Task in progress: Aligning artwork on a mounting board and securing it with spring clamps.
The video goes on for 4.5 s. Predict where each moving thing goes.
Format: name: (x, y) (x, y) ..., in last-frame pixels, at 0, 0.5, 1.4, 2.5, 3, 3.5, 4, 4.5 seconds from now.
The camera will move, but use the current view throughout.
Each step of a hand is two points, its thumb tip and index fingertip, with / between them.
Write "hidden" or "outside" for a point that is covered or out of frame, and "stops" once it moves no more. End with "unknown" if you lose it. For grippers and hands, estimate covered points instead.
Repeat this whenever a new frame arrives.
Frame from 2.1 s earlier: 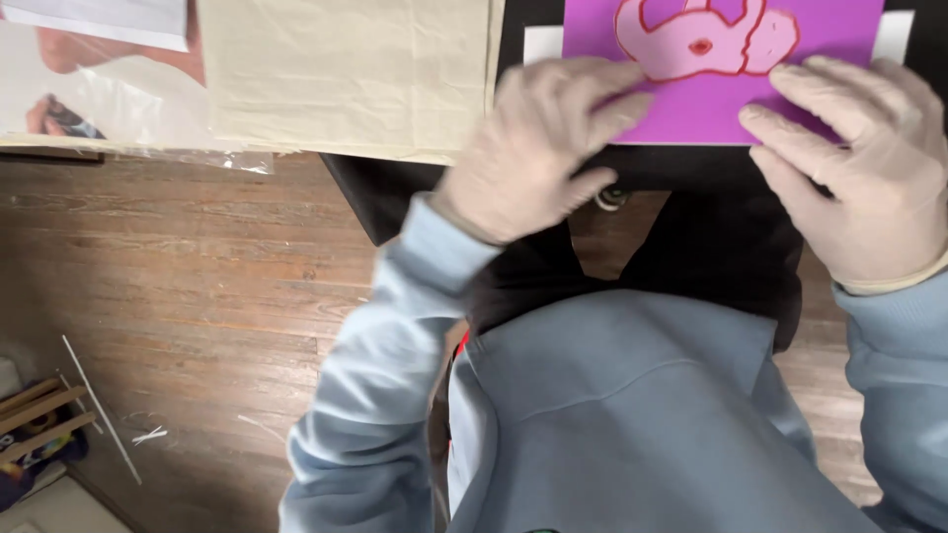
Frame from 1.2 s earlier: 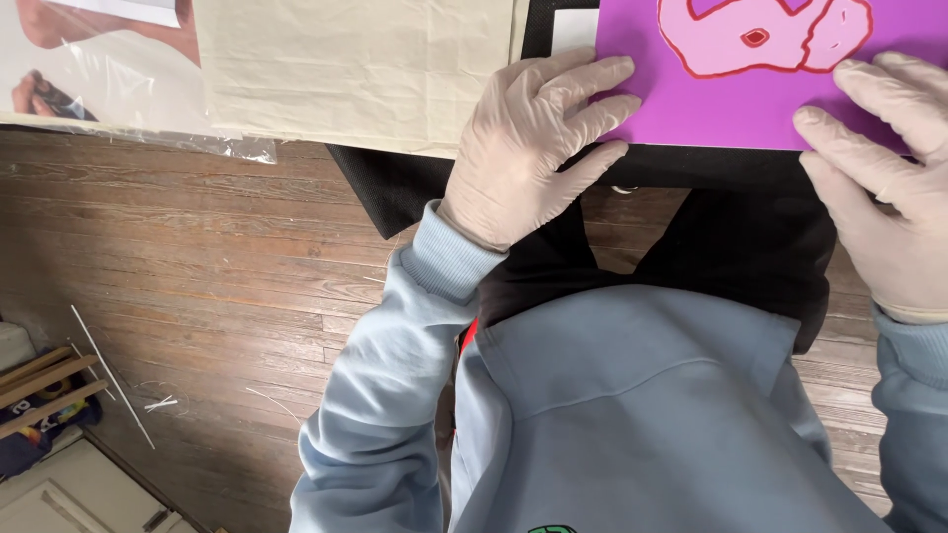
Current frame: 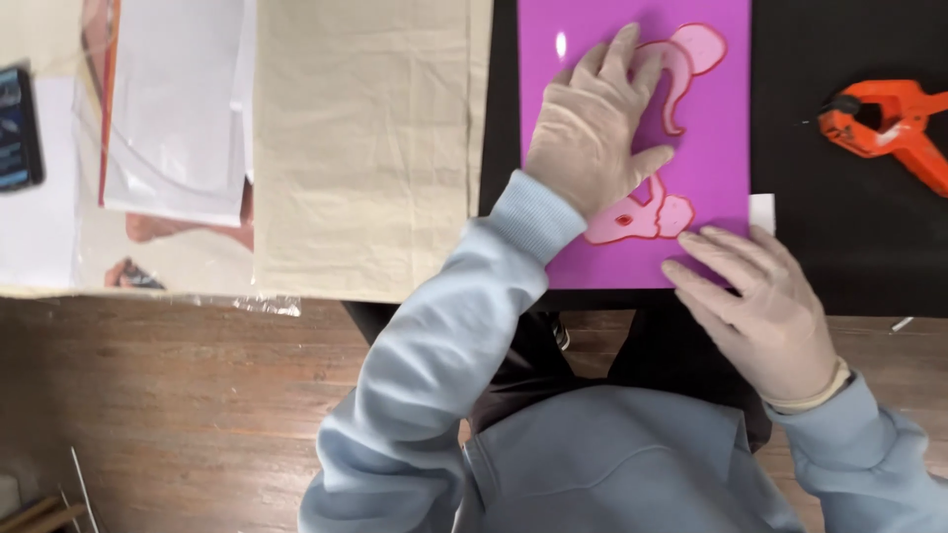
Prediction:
purple artwork with pink figures: (659, 133) (661, 123) (644, 152) (624, 204) (598, 276) (601, 273) (610, 268) (607, 257)
left hand: (666, 155)/(645, 41) (667, 154)/(650, 52) (614, 237)/(639, 171) (531, 273)/(546, 266) (504, 276)/(515, 270) (530, 299)/(520, 280) (522, 285)/(517, 284) (519, 281)/(514, 279)

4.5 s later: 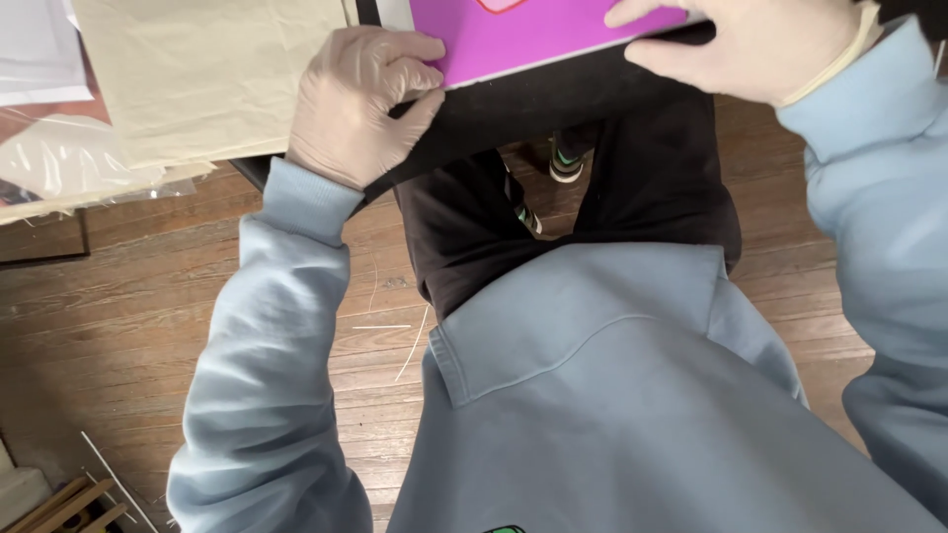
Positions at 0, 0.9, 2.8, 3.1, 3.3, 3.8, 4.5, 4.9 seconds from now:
purple artwork with pink figures: (526, 33) outside outside outside outside outside outside outside
white cover board strip: hidden hidden hidden hidden (561, 54) (542, 42) (540, 11) (543, 30)
left hand: (431, 91)/(422, 85) outside outside outside outside outside outside (553, 14)/outside

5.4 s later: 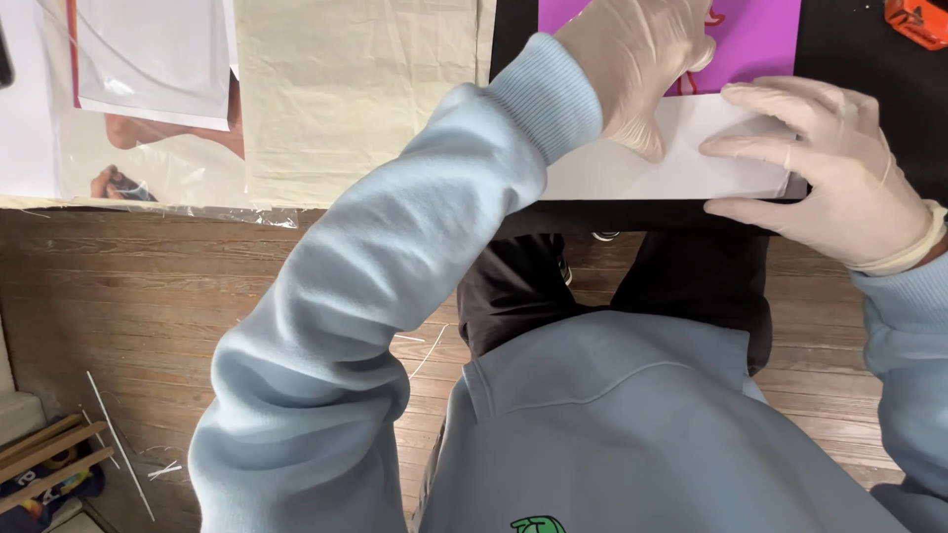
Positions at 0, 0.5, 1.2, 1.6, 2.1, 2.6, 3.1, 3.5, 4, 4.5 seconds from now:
purple artwork with pink figures: (733, 37) (735, 28) (730, 24) (722, 31) (726, 32) (680, 4) outside (668, 30) (675, 35) (680, 50)
white cover board strip: (664, 151) (663, 149) (659, 156) (657, 152) (664, 149) (653, 146) (659, 148) (652, 175) (661, 171) (664, 186)
white backing board strip: (834, 102) (834, 102) (834, 102) (834, 102) (834, 102) (836, 115) (837, 123) (824, 171) (838, 178) (841, 193)
orange spring clamp: (918, 19) (918, 19) (918, 19) (918, 19) (918, 19) (918, 19) (918, 19) (918, 19) outside (803, 368)
left hand: (644, 137)/(670, 56) (640, 144)/(670, 63) (640, 143)/(675, 52) (634, 142)/(671, 57) (636, 138)/(670, 52) (602, 202)/(611, 199) (636, 182)/(634, 192) (638, 204)/(632, 205) (650, 204)/(641, 205) (652, 221)/(645, 218)
right hand: (721, 210)/(714, 157) (723, 207)/(717, 153) (720, 221)/(716, 170) (720, 198)/(701, 174) (716, 198)/(699, 172) (721, 200)/(701, 172) (724, 202)/(706, 173) (782, 206)/(812, 113) outside (777, 409)/(756, 370)

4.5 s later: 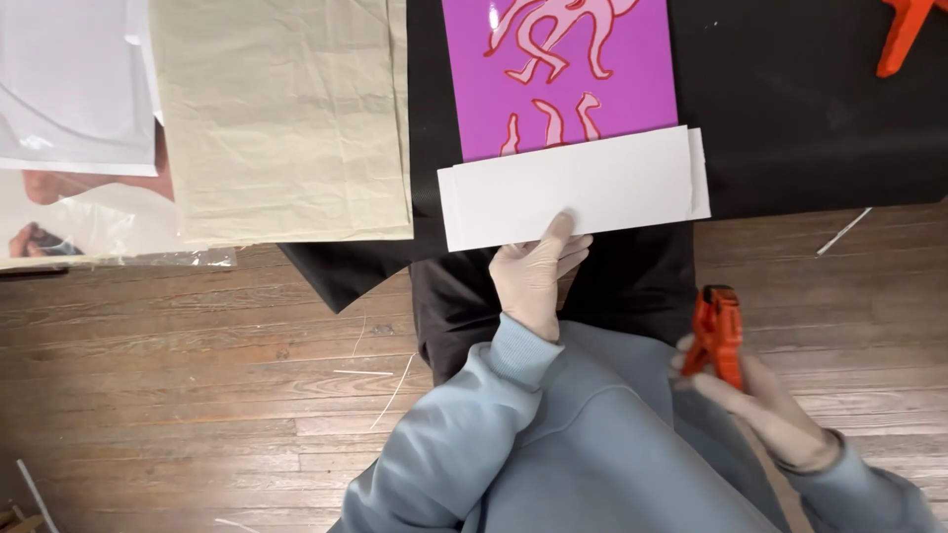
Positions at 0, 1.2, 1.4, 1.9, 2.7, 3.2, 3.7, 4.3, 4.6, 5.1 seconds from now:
purple artwork with pink figures: (563, 70) (561, 70) (561, 73) (558, 68) (564, 62) (566, 76) (570, 91) (574, 71) stops
white backing board strip: (701, 173) (701, 175) (700, 176) (699, 173) (690, 132) (684, 135) (687, 165) (699, 166) (700, 164) (706, 162)
orange spring clamp: (718, 338) (661, 230) stops
orange spring clamp: (911, 27) (911, 27) (911, 27) (911, 27) (560, 239) (563, 233) (698, 295) (536, 287) (532, 260) (527, 237)
left hand: (565, 220)/(562, 219) (566, 221)/(563, 221) (565, 223)/(562, 222) (563, 219)/(559, 216) (558, 222)/(561, 229) (478, 214)/(491, 209) (480, 210)/(489, 205) (490, 207)/(498, 211) stops
right hand: (704, 378)/(685, 347) (640, 270)/(633, 267) (642, 269)/(631, 266) (883, 95)/(882, 94) (612, 277)/(597, 199) (620, 272)/(596, 196) (675, 359)/(642, 255) (529, 328)/(527, 312) (523, 305)/(523, 292) (514, 279)/(515, 271)

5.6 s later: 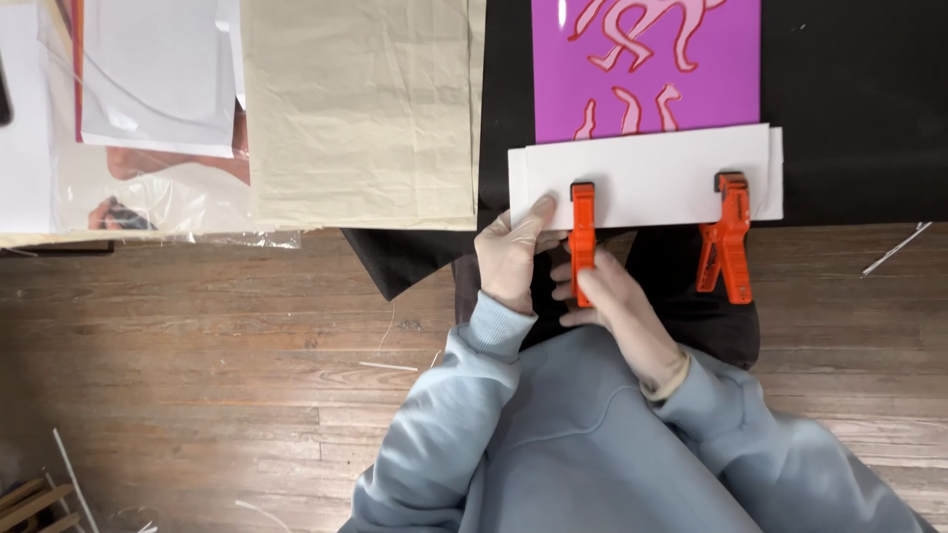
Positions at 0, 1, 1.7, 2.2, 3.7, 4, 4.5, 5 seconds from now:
purple artwork with pink figures: (647, 65) (651, 71) (630, 85) stops
white cover board strip: (647, 178) (643, 222) (614, 215) stops
white backing board strip: (776, 172) (769, 206) hidden hidden hidden hidden hidden hidden
orange spring clamp: (582, 241) (566, 257) stops
left hand: (545, 201)/(550, 203) (537, 227)/(543, 236) outside outside unknown
right hand: (584, 269)/(563, 250) (731, 80)/(692, 51) (777, 83)/(752, 61) (801, 196)/(782, 185) unknown

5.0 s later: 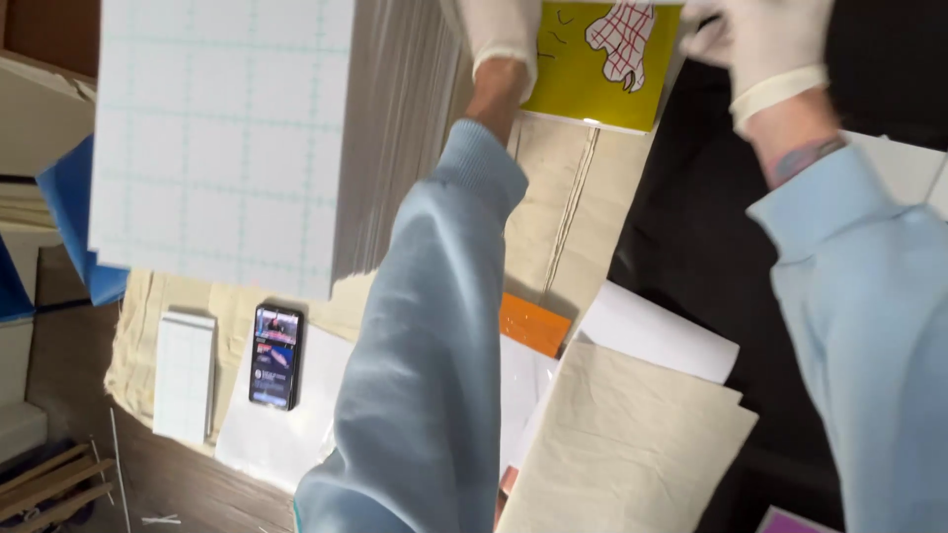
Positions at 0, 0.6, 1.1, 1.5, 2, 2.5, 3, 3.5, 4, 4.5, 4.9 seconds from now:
glossy white sheet: (680, 105) (610, 48) (603, 69) (599, 73) (592, 116) hidden hidden hidden hidden hidden hidden
glossy white sheet: (659, 335) (659, 335) (659, 335) (659, 335) (659, 335) (646, 317) outside outside outside outside outside
left hand: outside (535, 42)/(525, 25) (532, 46)/(518, 46) (538, 56)/(511, 53) (556, 223)/(531, 184) outside outside/(654, 512) outside outside outside outside
right hand: (730, 8)/(726, 10) (653, 84)/(690, 52) (635, 97)/(675, 59) (634, 95)/(676, 47) (667, 212)/(662, 197) (689, 322)/(693, 298) outside outside outside outside outside

